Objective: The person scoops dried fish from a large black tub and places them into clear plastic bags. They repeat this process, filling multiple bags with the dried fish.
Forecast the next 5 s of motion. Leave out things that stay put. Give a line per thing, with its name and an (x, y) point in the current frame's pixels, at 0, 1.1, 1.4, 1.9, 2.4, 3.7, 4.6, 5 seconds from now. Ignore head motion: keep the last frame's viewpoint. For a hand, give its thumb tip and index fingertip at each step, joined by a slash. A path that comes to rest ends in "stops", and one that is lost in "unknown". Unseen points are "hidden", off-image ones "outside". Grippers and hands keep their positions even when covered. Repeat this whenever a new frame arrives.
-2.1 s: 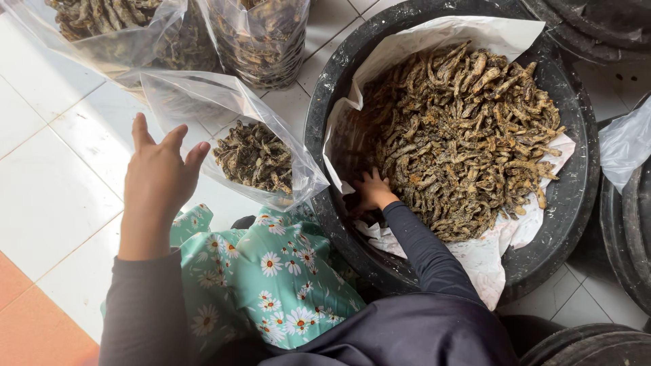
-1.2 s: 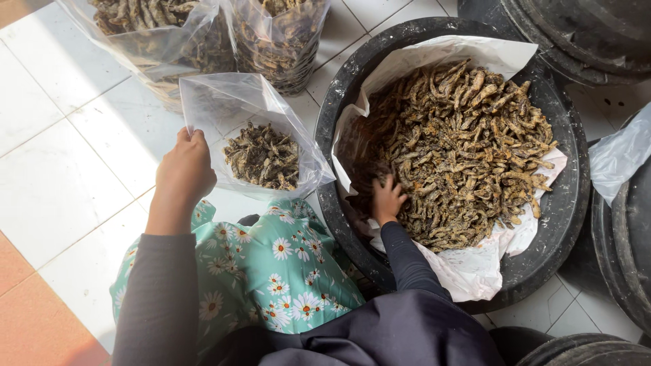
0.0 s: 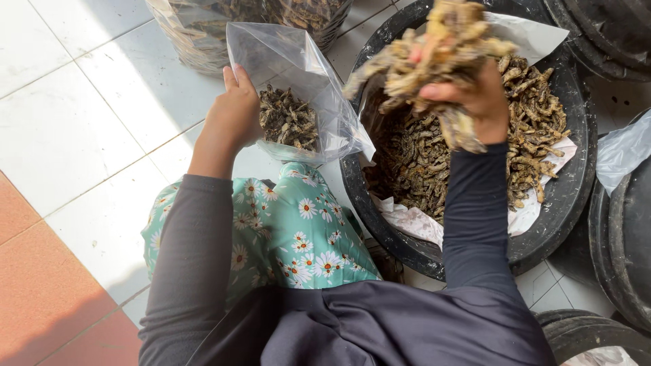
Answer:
handful of dried fish: hidden hidden hidden (513, 150) (529, 147) hidden hidden hidden
left hand: (245, 122)/(231, 68) (237, 132)/(218, 62) (239, 129)/(218, 61) (245, 130)/(229, 62) (260, 128)/(244, 60) (243, 137)/(228, 65) (259, 142)/(240, 68) (267, 141)/(251, 71)
right hand: (427, 89)/(433, 58) (454, 142)/(509, 126) (471, 146)/(511, 127) (481, 159)/(501, 141) (517, 158)/(536, 150) (462, 161)/(503, 163) (460, 164)/(504, 163) (448, 168)/(473, 154)

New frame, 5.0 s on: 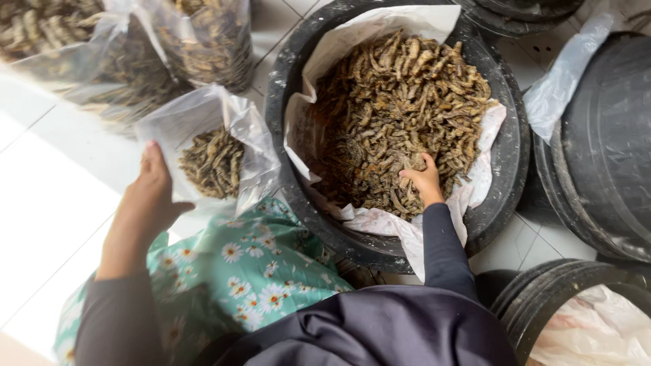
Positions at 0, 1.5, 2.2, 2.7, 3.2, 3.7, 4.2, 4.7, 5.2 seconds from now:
clear plastic bag partly filled with dried fish: (209, 153) (215, 150) (212, 153) (215, 154) (206, 159) (216, 143) (187, 150) (189, 141) (189, 141)
handful of dried fish: hidden hidden (419, 169) (396, 134) (202, 160) hidden hidden hidden hidden
left hand: (193, 208)/(151, 143) (182, 202)/(138, 132) (184, 201)/(141, 130) (190, 203)/(142, 138) (157, 141)/(118, 102) (106, 87)/(109, 99) (64, 139)/(73, 153) (122, 143)/(78, 106) (148, 135)/(107, 106)
right hand: (401, 170)/(423, 149) (413, 164)/(448, 174) (404, 179)/(420, 171) (388, 160)/(385, 131) (237, 163)/(241, 125) (304, 126)/(299, 132) (274, 82)/(281, 99) (339, 115)/(340, 122) (354, 177)/(367, 145)

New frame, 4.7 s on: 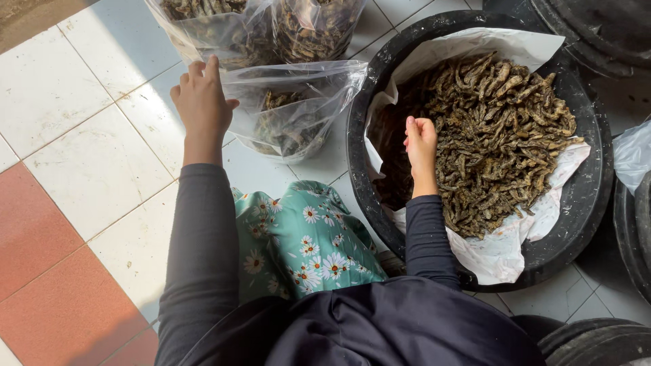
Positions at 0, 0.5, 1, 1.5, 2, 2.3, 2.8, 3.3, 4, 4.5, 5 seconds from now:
clear plastic bag partly filled with dried fish: (290, 110) (290, 110) (282, 102) (288, 111) (288, 108) (288, 108) (288, 112) (282, 129) (290, 114) (300, 106) (301, 104)
handful of dried fish: hidden hidden hidden hidden hidden (395, 203) (476, 142) (273, 111) hidden hidden hidden
left hand: (235, 104)/(214, 67) (262, 99)/(242, 69) (292, 156)/(295, 157) (302, 166)/(308, 169) (245, 108)/(232, 88) (258, 114)/(231, 79) (238, 136)/(230, 85) (243, 143)/(222, 88) (240, 142)/(227, 83) stops
right hand: (411, 121)/(409, 128) (401, 187)/(420, 160) (382, 191)/(384, 162) (410, 232)/(388, 202) (394, 216)/(384, 192) (399, 221)/(397, 195) (472, 142)/(474, 126) (285, 139)/(261, 108) (439, 105)/(439, 89) (441, 201)/(463, 214) (455, 160)/(476, 172)

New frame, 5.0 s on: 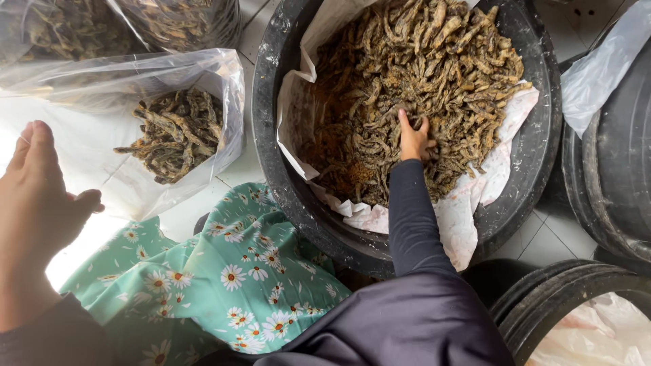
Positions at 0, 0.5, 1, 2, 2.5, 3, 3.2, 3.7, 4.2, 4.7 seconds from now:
clear plastic bag partly filled with dried fish: (158, 127) (149, 129) (152, 133) (155, 130) (154, 127) (160, 119) (168, 137) (157, 118) (138, 131) (138, 131)
handful of dried fish: hidden hidden hidden (344, 157) (405, 129) (240, 37) (120, 125) hidden hidden hidden
left hand: (93, 197)/(33, 128) (99, 197)/(39, 128) (110, 198)/(47, 124) (111, 197)/(42, 127) (122, 187)/(39, 117) (120, 179)/(40, 96) (117, 179)/(19, 107) (114, 184)/(13, 101) (195, 207)/(159, 141) (225, 222)/(221, 211)
right hand: (401, 116)/(427, 121) (368, 134)/(394, 115) (332, 191)/(335, 145) (354, 181)/(338, 155) (385, 139)/(397, 124) (238, 96)/(222, 54) (167, 161)/(101, 117) (181, 188)/(165, 178) (368, 101)/(411, 56) (408, 68)/(422, 2)

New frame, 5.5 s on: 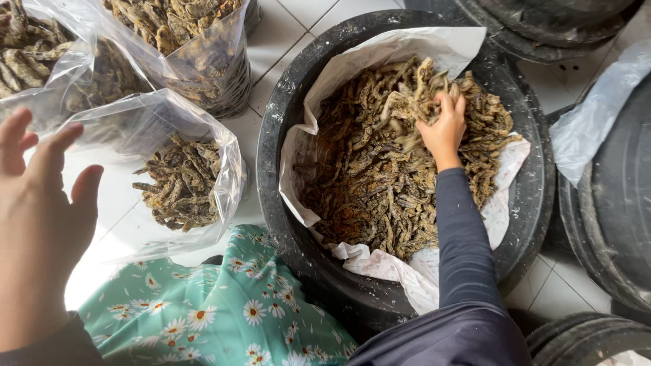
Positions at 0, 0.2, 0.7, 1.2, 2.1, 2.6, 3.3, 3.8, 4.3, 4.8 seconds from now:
clear plastic bag partly filled with dried fish: (168, 173) (168, 173) (184, 161) (174, 152) (201, 152) (210, 187) (222, 191) (198, 163) (190, 146) (182, 155)
handful of dried fish: (422, 100) (428, 119) (384, 87) (169, 181) hidden hidden hidden hidden hidden hidden
left hand: (102, 172)/(78, 134) (100, 198)/(90, 172) (121, 194)/(103, 153) (133, 200)/(84, 153) (159, 205)/(141, 182) (176, 302)/(157, 248) (175, 282)/(141, 261) (148, 226)/(119, 188) (164, 181)/(102, 148) (151, 186)/(74, 149)
right hand: (420, 122)/(435, 102) (428, 136)/(444, 119) (378, 111)/(405, 89) (159, 192)/(156, 147) (263, 183)/(264, 172) (264, 163)/(268, 156) (264, 174)/(266, 168) (263, 208)/(262, 199) (283, 207)/(274, 195) (271, 151)/(264, 137)

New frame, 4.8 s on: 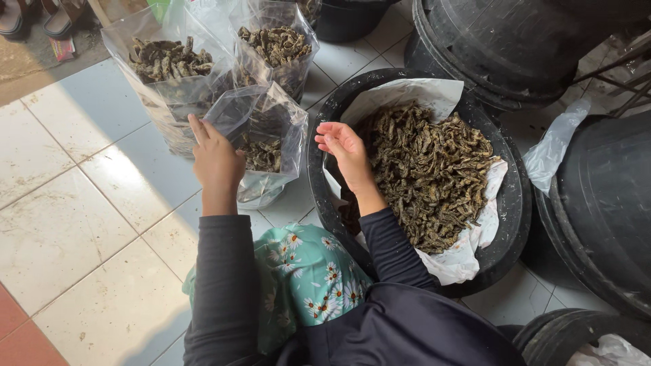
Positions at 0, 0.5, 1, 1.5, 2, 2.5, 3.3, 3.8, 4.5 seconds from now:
clear plastic bag partly filled with dried fish: (259, 140) (240, 152) (240, 152) (240, 152) (240, 152) (240, 152) (240, 152) (258, 144) (239, 147)
left hand: (238, 156)/(200, 122) (298, 122)/(276, 95) (167, 275)/(146, 268) (158, 290)/(146, 280) (154, 298)/(149, 285) (355, 198)/(365, 188) (271, 194)/(265, 159) (289, 202)/(298, 179) (201, 178)/(177, 157)
right hand: (327, 137)/(322, 128) (377, 229)/(381, 223) (425, 260)/(431, 256) (420, 254)/(423, 254) (411, 266)/(416, 262) (393, 276)/(396, 277) (436, 152)/(463, 135) (418, 166)/(445, 140) (420, 164)/(436, 144)

